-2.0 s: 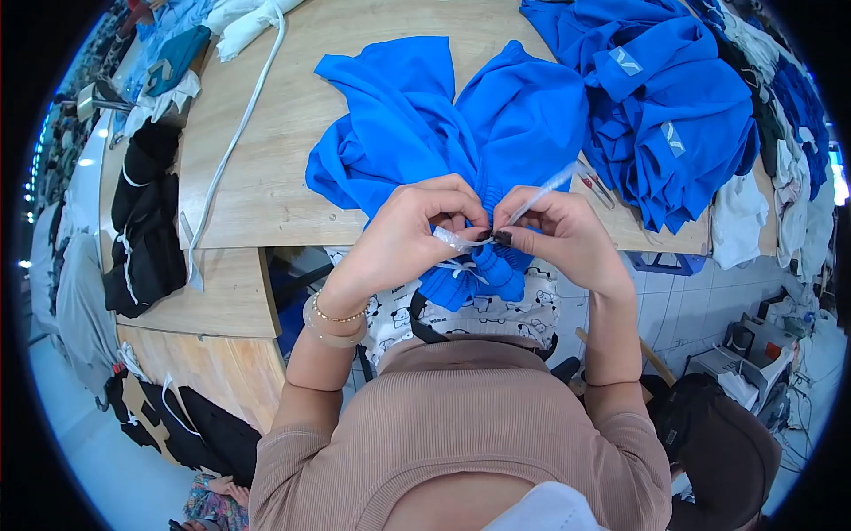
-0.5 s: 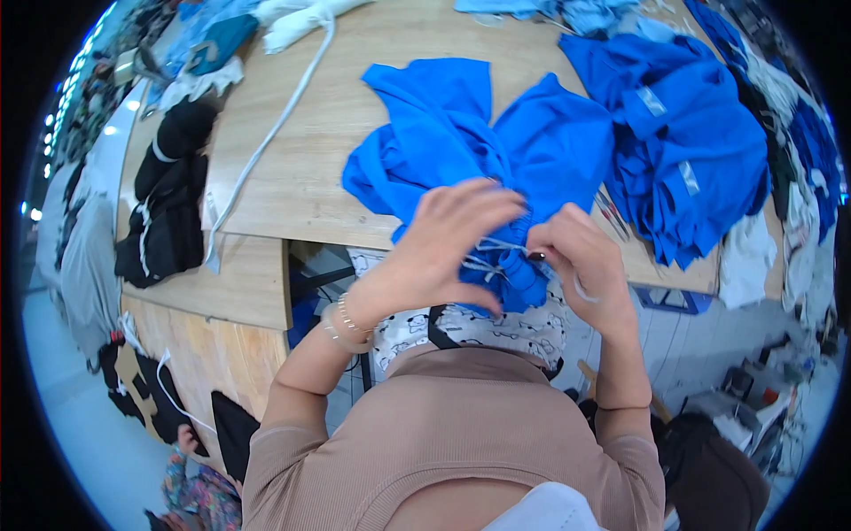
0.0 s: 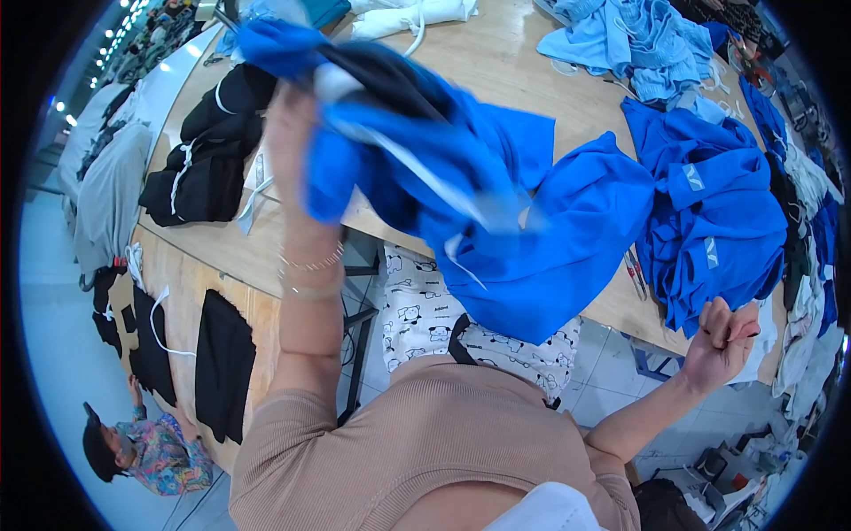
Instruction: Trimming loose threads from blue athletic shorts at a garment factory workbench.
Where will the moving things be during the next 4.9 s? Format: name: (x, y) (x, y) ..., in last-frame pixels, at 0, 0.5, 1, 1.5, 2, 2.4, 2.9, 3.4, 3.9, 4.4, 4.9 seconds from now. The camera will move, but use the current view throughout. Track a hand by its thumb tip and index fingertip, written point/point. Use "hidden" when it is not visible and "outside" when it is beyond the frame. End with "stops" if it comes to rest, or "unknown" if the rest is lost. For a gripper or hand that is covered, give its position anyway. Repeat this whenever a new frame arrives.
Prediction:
blue athletic shorts: (406, 153) (330, 135) (365, 141) (352, 127) stops
blue athletic shorts: (558, 239) (558, 239) (558, 239) (554, 241) (527, 240) (509, 238) (540, 168) (586, 200) (569, 217) (555, 214) (535, 200)
left hand: (307, 106)/(306, 71) (232, 45)/(250, 38) (349, 99)/(339, 86) (458, 127)/(461, 111) (502, 141)/(489, 116) (478, 165)/(486, 154) (399, 68)/(437, 18) (578, 97)/(573, 83) (520, 125)/(535, 137) (500, 114)/(508, 120) (463, 94)/(486, 99)
right hand: (752, 325)/(726, 337) (713, 299)/(708, 296) (656, 273)/(651, 264) (610, 215)/(625, 208) (583, 242)/(565, 216) (533, 152)/(547, 149) (691, 88)/(677, 72) (619, 83)/(605, 73) (608, 138)/(592, 139) (599, 169)/(570, 126) (608, 153)/(600, 144)

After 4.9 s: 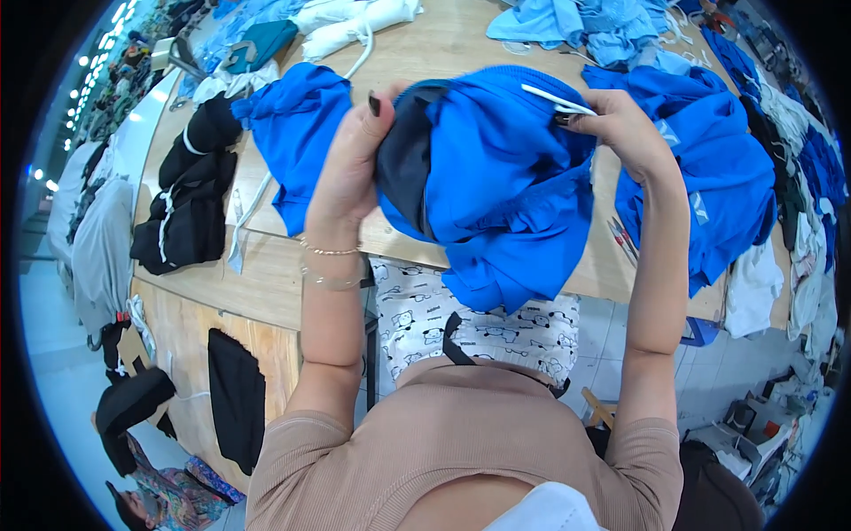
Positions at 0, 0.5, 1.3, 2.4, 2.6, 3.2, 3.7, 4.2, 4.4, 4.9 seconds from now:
blue athletic shorts: (499, 186) (526, 222) (510, 218) (508, 199) (499, 200) (509, 216) (510, 228) (504, 224) stops
left hand: (398, 96)/(426, 95) (521, 165)/(530, 153) (493, 134)/(498, 136) (380, 139)/(412, 139) (392, 144)/(428, 140) (455, 257)/(463, 232) (465, 261)/(471, 239) (472, 259)/(476, 238) stops
right hand: (569, 124)/(559, 116) (556, 109)/(553, 110) (586, 146)/(572, 151) (611, 130)/(606, 132) (576, 128)/(575, 131) (521, 196)/(519, 200) (510, 227)/(512, 230) (517, 260)/(523, 247) (514, 258)/(520, 242) (522, 242)/(511, 241)

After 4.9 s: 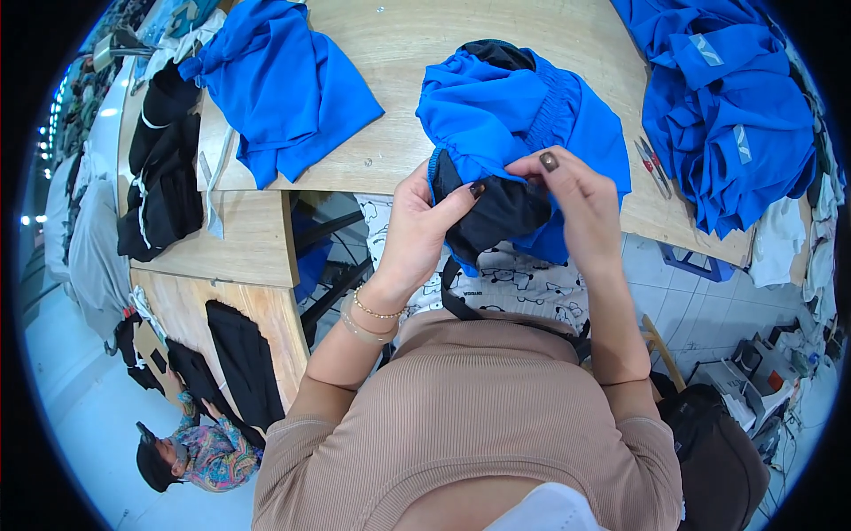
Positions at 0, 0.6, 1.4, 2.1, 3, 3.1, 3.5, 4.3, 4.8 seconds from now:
blue athletic shorts: (516, 139) (518, 137) (515, 135) (499, 127) (508, 152) (507, 150) (466, 124) (467, 163) (468, 162)
left hand: (477, 190)/(480, 163) (479, 191)/(486, 171) (476, 177)/(481, 155) (547, 222)/(517, 165) (467, 158)/(480, 140) (464, 154)/(479, 133) (377, 71)/(413, 18) (439, 144)/(456, 102) (415, 136)/(443, 101)
right hand: (536, 171)/(521, 168) (514, 182)/(503, 170) (496, 201)/(503, 156) (539, 155)/(508, 154) (520, 137)/(493, 134) (520, 136)/(491, 136) (561, 45)/(504, 18) (545, 130)/(517, 115) (547, 144)/(527, 145)

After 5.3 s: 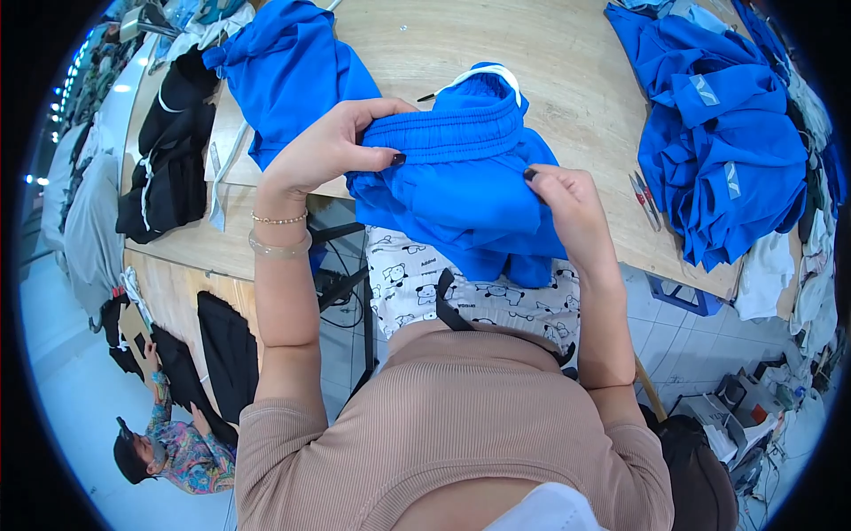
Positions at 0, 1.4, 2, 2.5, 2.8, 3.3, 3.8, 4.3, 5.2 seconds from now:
blue athletic shorts: (465, 179) (459, 176) (453, 182) (444, 188) stops
red-handled thread snips: (645, 200) (637, 198) (531, 183) (490, 185) (491, 187) stops
left hand: (397, 158)/(429, 124) (438, 141)/(468, 74) (444, 158)/(488, 81) (438, 159)/(487, 84) (437, 152)/(486, 79) (436, 147)/(486, 84) (436, 147)/(490, 87) (435, 150)/(492, 88) (435, 146)/(485, 77)
right hand: (531, 179)/(513, 190) (641, 215)/(649, 211) (539, 203)/(536, 171) (498, 206)/(499, 182) (499, 208)/(500, 185) (503, 215)/(501, 191) (503, 213)/(502, 187) (499, 210)/(497, 188) (506, 210)/(499, 179)

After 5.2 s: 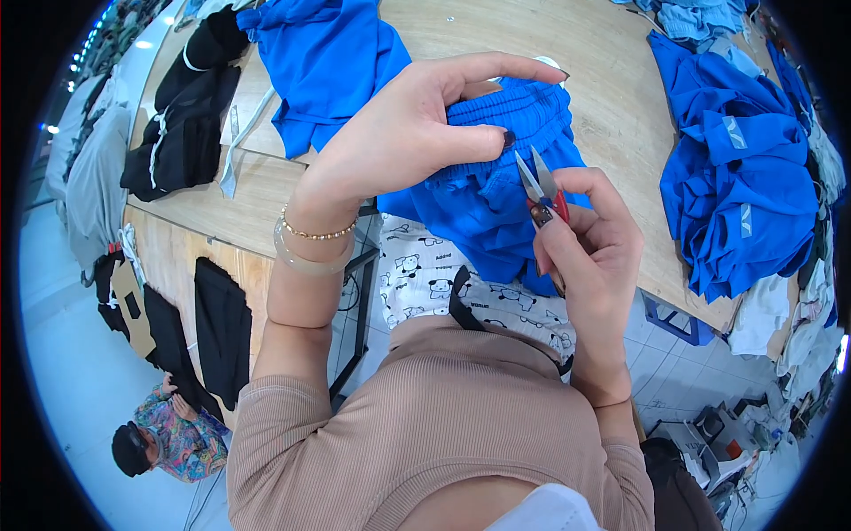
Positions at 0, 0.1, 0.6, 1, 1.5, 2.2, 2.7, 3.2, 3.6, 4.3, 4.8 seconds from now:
blue athletic shorts: (489, 183) (488, 183) (498, 184) (510, 188) (514, 187) (515, 186) (514, 184) (519, 178) (519, 177) (515, 175) (510, 175)
red-handled thread snips: (547, 198) (545, 197) (569, 210) (576, 220) (563, 209) (560, 207) (561, 201) (549, 198) (547, 194) (543, 192) (646, 191)
left hand: (490, 144)/(544, 85) (490, 143)/(548, 84) (493, 152)/(529, 130) (511, 172)/(533, 150) (511, 184)/(559, 156) (508, 178)/(556, 151) (507, 176)/(553, 139) (518, 177)/(560, 141) (515, 173)/(557, 136) (503, 177)/(551, 134) (449, 174)/(514, 97)
right hand: (546, 218)/(544, 187) (547, 217)/(545, 187) (567, 235)/(568, 207) (573, 244)/(577, 216) (562, 226)/(564, 212) (558, 221)/(556, 210) (555, 217)/(555, 197) (540, 205)/(538, 214) (525, 206)/(533, 212) (521, 203)/(531, 205) (596, 178)/(605, 186)

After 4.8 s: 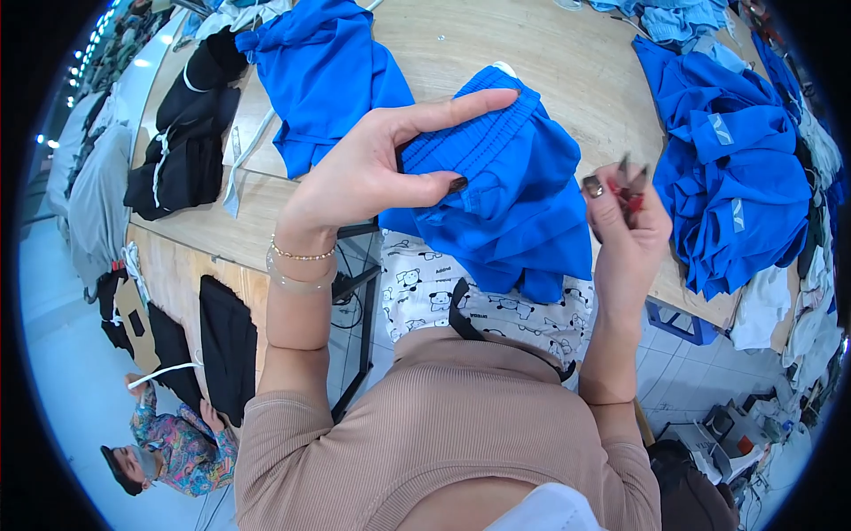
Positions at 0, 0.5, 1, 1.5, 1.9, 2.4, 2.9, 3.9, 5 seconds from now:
blue athletic shorts: (499, 186) (490, 194) (477, 197) (481, 195) (480, 210) (470, 211) stops
red-handled thread snips: (630, 192) (590, 129) (559, 127) (586, 158) (583, 160) (569, 171) (577, 207) (558, 213) (524, 211)
left hand: (442, 188)/(500, 112) (372, 191)/(446, 132) (323, 204)/(389, 153) (361, 207)/(421, 135) (497, 175)/(510, 149) (486, 151)/(509, 138) (474, 118)/(498, 135) (475, 187)/(485, 165) (474, 191)/(485, 158)
right hand: (581, 184)/(590, 191) (546, 147)/(529, 103) (532, 169)/(498, 105) (541, 136)/(553, 117) (539, 141)/(552, 122) (533, 150)/(541, 127) (521, 192)/(529, 191) (552, 215)/(533, 198) (515, 222)/(503, 207)

